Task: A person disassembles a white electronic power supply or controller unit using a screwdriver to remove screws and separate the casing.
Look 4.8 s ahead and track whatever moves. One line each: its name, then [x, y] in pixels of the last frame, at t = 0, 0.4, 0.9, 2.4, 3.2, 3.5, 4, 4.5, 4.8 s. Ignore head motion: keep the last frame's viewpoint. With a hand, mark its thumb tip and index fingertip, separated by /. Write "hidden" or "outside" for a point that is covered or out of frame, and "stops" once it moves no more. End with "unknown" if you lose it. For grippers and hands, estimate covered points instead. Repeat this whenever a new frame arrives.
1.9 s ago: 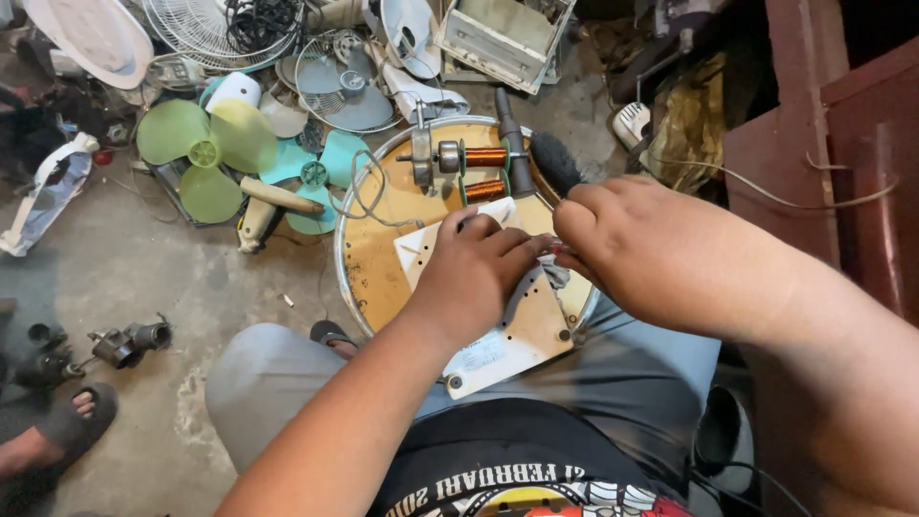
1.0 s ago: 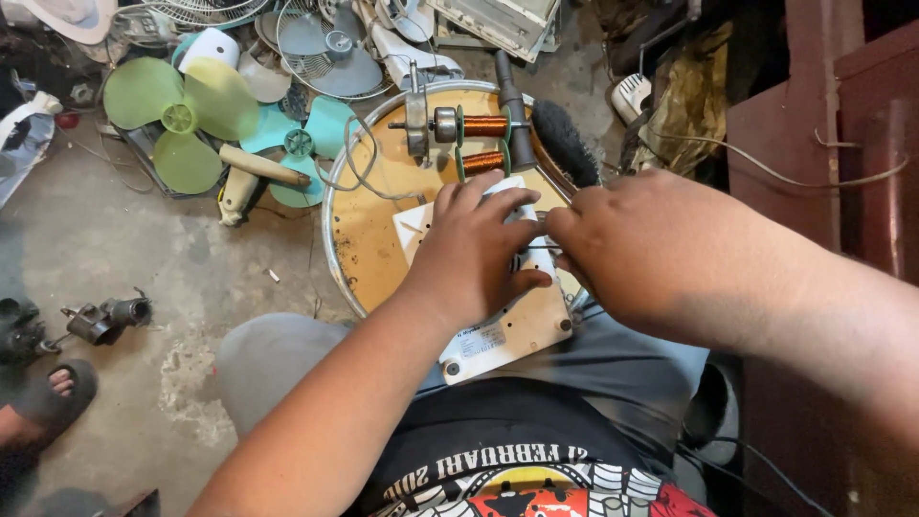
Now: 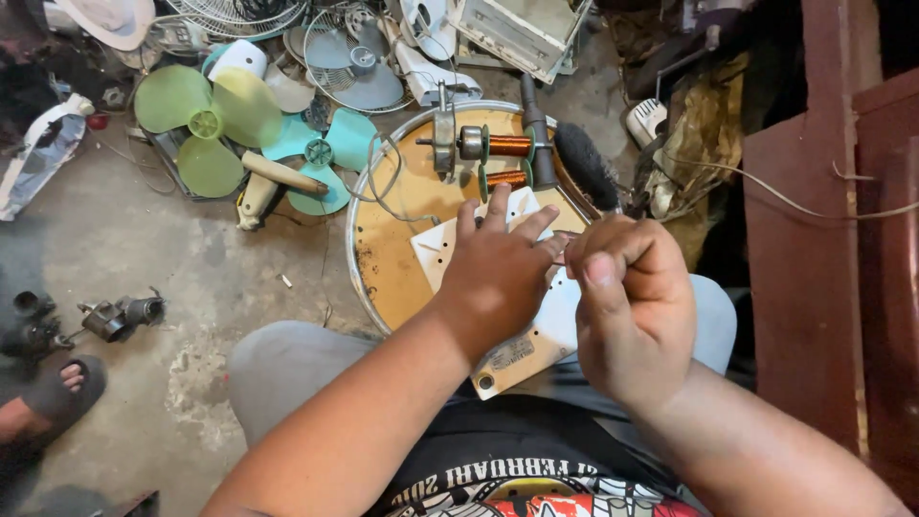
left hand: [544, 274]/[561, 237] [555, 269]/[558, 239] [556, 269]/[554, 238] [550, 275]/[551, 232] [558, 263]/[550, 244] [550, 277]/[550, 243] [556, 262]/[555, 247] [563, 268]/[552, 261] [557, 266]/[549, 259]
right hand: [593, 264]/[606, 278] [603, 269]/[599, 291] [609, 297]/[631, 297] [582, 306]/[627, 302] [573, 246]/[589, 259] [561, 269]/[615, 289] [563, 251]/[585, 261] [612, 301]/[609, 296] [554, 262]/[585, 296]

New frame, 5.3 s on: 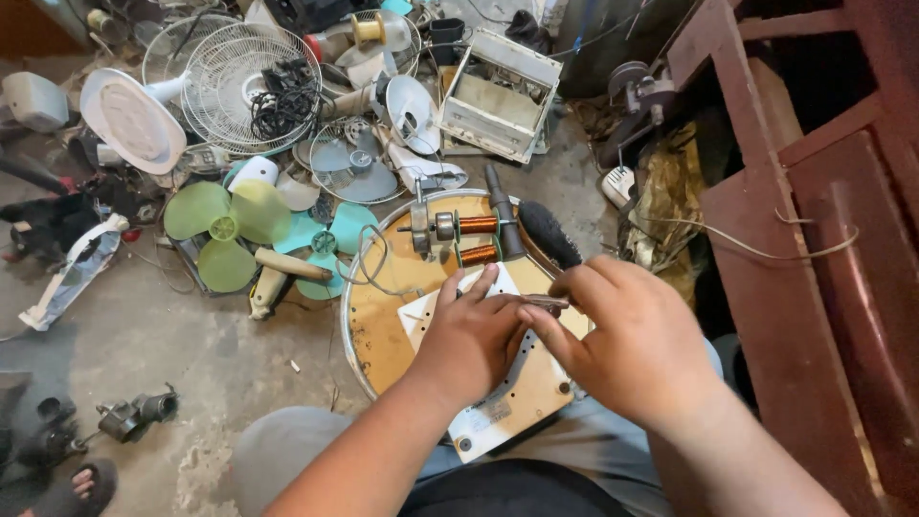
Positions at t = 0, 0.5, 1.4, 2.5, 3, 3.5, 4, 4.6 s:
screwdriver with clear handle and red collar: [554, 309] [536, 320] hidden [533, 314] [535, 334] [534, 347] [532, 329] [538, 321]
left hand: [523, 320]/[526, 309] [527, 324]/[521, 314] [524, 323]/[530, 308] [520, 326]/[516, 314] [523, 337]/[517, 310] [519, 342]/[516, 314] [523, 340]/[516, 327] [517, 331]/[510, 327]
right hand: [527, 314]/[561, 295] [554, 335]/[541, 316] [528, 313]/[582, 308] [557, 324]/[550, 301] [569, 360]/[546, 328] [540, 373]/[512, 327] [534, 338]/[540, 291] [538, 333]/[541, 299]

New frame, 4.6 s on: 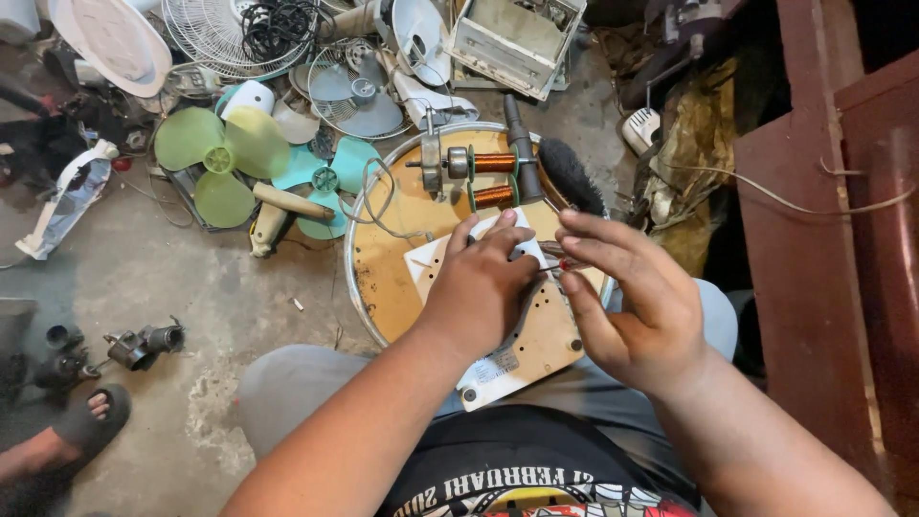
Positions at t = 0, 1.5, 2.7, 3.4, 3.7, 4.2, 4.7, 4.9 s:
screwdriver with clear handle and red collar: [566, 266] [547, 262] [573, 263] [567, 270] [569, 266] [594, 265] [584, 262] [583, 264]
left hand: [536, 278]/[528, 273] [536, 278]/[531, 258] [546, 279]/[538, 269] [530, 288]/[535, 276] [542, 278]/[556, 257] [553, 279]/[553, 272] [544, 271]/[548, 260] [546, 274]/[547, 263]
right hand: [564, 278]/[572, 241] [547, 258]/[565, 245] [575, 255]/[580, 237] [562, 285]/[573, 264] [572, 288]/[580, 261] [605, 277]/[601, 236] [583, 276]/[596, 244] [579, 270]/[599, 248]

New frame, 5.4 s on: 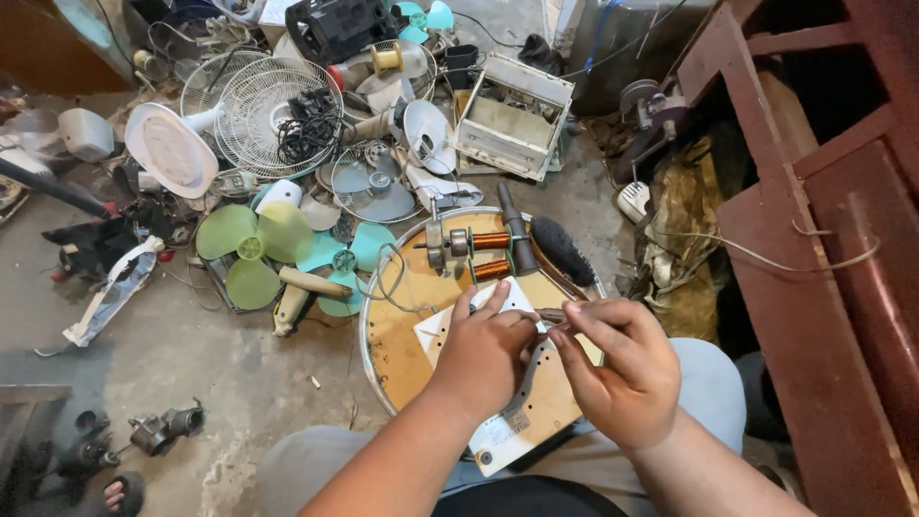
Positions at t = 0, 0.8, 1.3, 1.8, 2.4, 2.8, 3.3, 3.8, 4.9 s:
screwdriver with clear handle and red collar: [556, 332] [547, 329] [540, 339] [545, 346] [557, 385] [568, 395] [567, 380] [694, 320] [538, 312]
left hand: [531, 345]/[531, 334] [535, 340]/[528, 339] [540, 345]/[523, 336] [541, 348]/[522, 328] [542, 365]/[524, 337] [542, 365]/[522, 336] [543, 364]/[521, 332] [538, 365]/[517, 332] [392, 363]/[356, 344]
right hand: [555, 339]/[569, 307] [556, 338]/[580, 320] [536, 345]/[554, 330] [543, 359]/[548, 337] [564, 399]/[576, 406] [578, 439]/[597, 431] [583, 420]/[605, 403] [739, 329]/[801, 320] [497, 362]/[524, 296]

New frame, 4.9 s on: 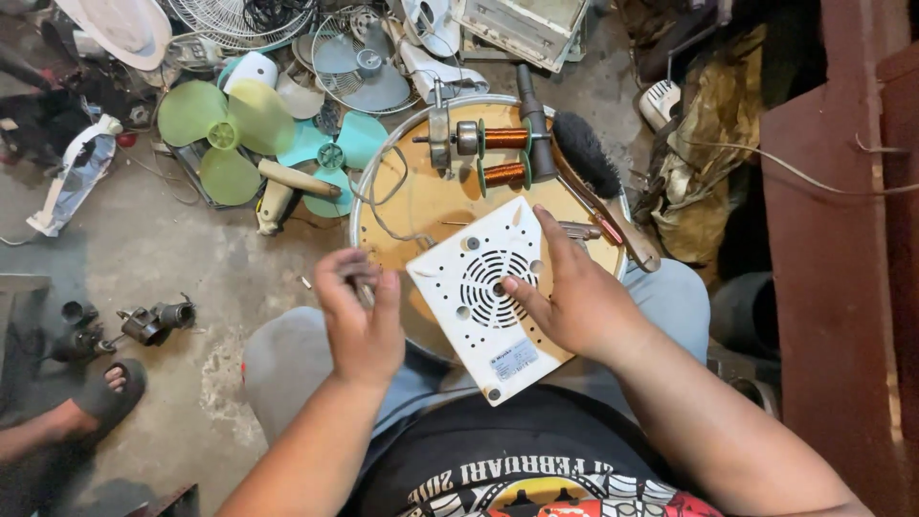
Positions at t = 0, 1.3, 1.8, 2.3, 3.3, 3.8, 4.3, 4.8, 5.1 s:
white appliance base unit: [492, 299] [460, 278] [458, 274] [442, 268] [463, 289] [459, 291] [461, 302] [465, 296] [467, 295]
left hand: [395, 274]/[356, 253] [488, 268]/[423, 209] [489, 268]/[425, 211] [432, 249]/[387, 198] [417, 299]/[411, 223] [424, 298]/[418, 228] [454, 278]/[406, 243] [441, 277]/[391, 251] [442, 278]/[392, 250]
right hand: [510, 278]/[544, 209] [527, 214]/[493, 219] [519, 219]/[493, 224] [524, 234]/[509, 232] [456, 333]/[514, 207] [471, 336]/[505, 212] [506, 273]/[491, 247] [611, 243]/[607, 219] [595, 250]/[587, 213]

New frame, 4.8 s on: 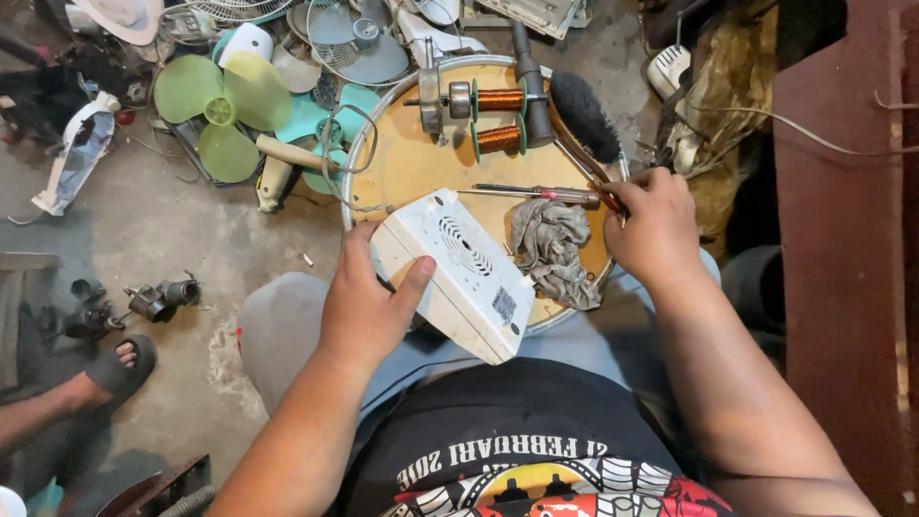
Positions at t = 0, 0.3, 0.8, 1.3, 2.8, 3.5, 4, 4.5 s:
white appliance base unit: [454, 273] [456, 272] [456, 268] [466, 259] [468, 269] [448, 291] [457, 279] [439, 255]
screwdriver with clear handle and red collar: [546, 195] [546, 195] [549, 195] [547, 191] [595, 225] [627, 245] [569, 223] [569, 229]
left hand: [427, 253]/[377, 228] [428, 254]/[377, 226] [451, 246]/[422, 227] [458, 240]/[430, 218] [462, 229]/[426, 193] [459, 286]/[450, 252] [426, 310]/[446, 266] [426, 294]/[423, 239]
right hand: [611, 215]/[607, 189] [593, 223]/[585, 183] [583, 217]/[579, 200] [611, 407]/[561, 396] [591, 243]/[587, 212] [630, 254]/[623, 231] [573, 203]/[566, 185] [573, 210]/[579, 187]

